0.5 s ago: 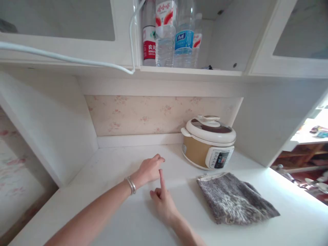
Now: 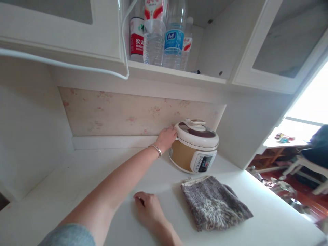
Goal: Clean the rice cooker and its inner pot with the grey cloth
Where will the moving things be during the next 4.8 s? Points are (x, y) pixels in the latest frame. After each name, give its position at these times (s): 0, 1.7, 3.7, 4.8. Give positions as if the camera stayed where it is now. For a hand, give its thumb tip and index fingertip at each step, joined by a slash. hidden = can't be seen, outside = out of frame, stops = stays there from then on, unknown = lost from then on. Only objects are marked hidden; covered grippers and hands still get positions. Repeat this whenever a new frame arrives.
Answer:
gold and white rice cooker body: (193, 154) (106, 163) (102, 164) (106, 161)
round white cooker lid: (197, 133) (102, 134) (100, 124) (167, 157)
left hand: (173, 138)/(176, 135) (69, 147)/(77, 137) (70, 145)/(77, 136) (75, 145)/(78, 137)
right hand: (138, 199)/(132, 199) (134, 203)/(129, 206) (100, 107)/(111, 108) (170, 159)/(171, 159)

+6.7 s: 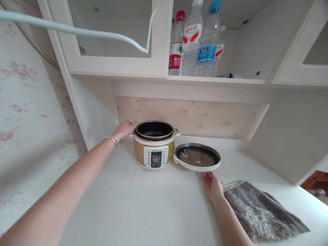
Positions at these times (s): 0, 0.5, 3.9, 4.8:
round white cooker lid: (197, 157) (195, 156) (181, 155) (181, 155)
gold inner pot with black lining: (154, 130) (155, 131) (108, 164) (111, 162)
left hand: (134, 127)/(134, 130) (141, 132)/(140, 129) (87, 164)/(78, 167) (92, 163)/(84, 167)
right hand: (210, 173)/(209, 172) (204, 171)/(204, 173) (199, 173)/(197, 174) unknown

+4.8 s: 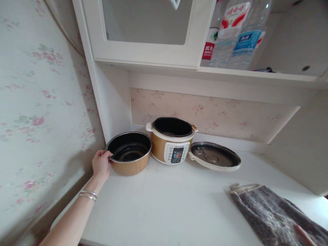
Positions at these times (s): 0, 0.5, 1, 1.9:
grey patterned cloth: (279, 217) (242, 194) (218, 188) (227, 174)
left hand: (112, 153)/(105, 156) (112, 153)/(105, 154) (112, 154)/(112, 155) unknown

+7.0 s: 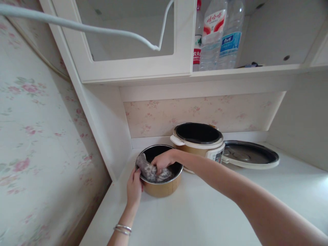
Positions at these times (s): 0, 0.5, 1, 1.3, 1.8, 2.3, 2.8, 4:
gold inner pot with black lining: (160, 174) (159, 173) (160, 179) (163, 172) (160, 171) (157, 162) stops
grey patterned cloth: (153, 171) (155, 161) (172, 156) (246, 180) (208, 176) (184, 174) stops
left hand: (140, 169)/(143, 173) (141, 169)/(143, 174) (138, 170)/(136, 164) (144, 181)/(145, 174) (146, 181)/(145, 175) (155, 175)/(155, 165) (161, 175)/(159, 167) (146, 165)/(147, 164)
right hand: (154, 172)/(151, 169) (158, 163)/(156, 165) (183, 149)/(177, 147) (253, 166)/(248, 159) unknown

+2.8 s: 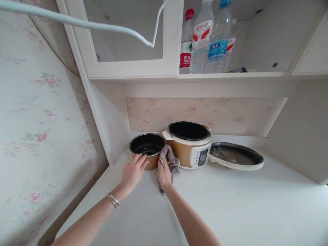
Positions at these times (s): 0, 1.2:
left hand: (147, 162)/(147, 156) (136, 152)/(138, 153)

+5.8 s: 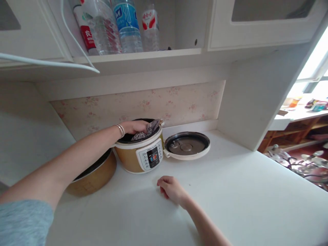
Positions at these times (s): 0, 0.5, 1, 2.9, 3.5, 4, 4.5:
grey patterned cloth: (147, 131) (148, 129) hidden (133, 136) (151, 127) (140, 131) (129, 135)
left hand: (150, 137)/(155, 134) (142, 133)/(143, 134) unknown

